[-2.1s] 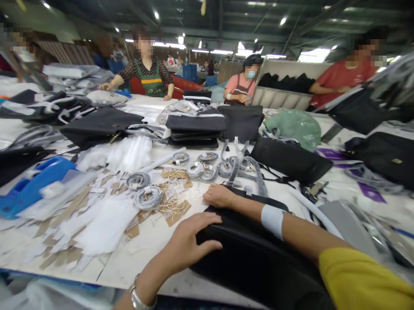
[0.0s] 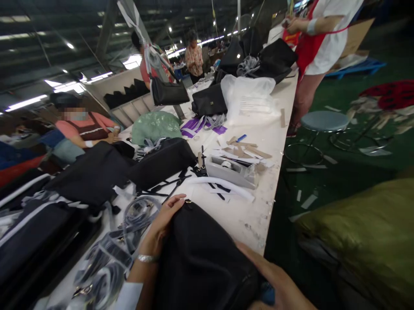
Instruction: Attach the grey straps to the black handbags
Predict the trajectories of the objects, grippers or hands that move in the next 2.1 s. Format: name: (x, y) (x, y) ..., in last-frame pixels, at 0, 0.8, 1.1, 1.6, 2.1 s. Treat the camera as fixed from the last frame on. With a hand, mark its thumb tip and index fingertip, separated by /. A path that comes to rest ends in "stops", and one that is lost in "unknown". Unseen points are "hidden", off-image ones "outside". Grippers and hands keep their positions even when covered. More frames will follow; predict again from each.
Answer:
black handbag with gold rings: (201, 261) (190, 271) (188, 279) (184, 305) outside
left hand: (186, 198)/(186, 195) (197, 206)/(181, 221) (205, 221)/(187, 223) (211, 208)/(203, 212) (163, 258)/(204, 241)
right hand: outside/(237, 246) outside outside outside/(233, 309) outside

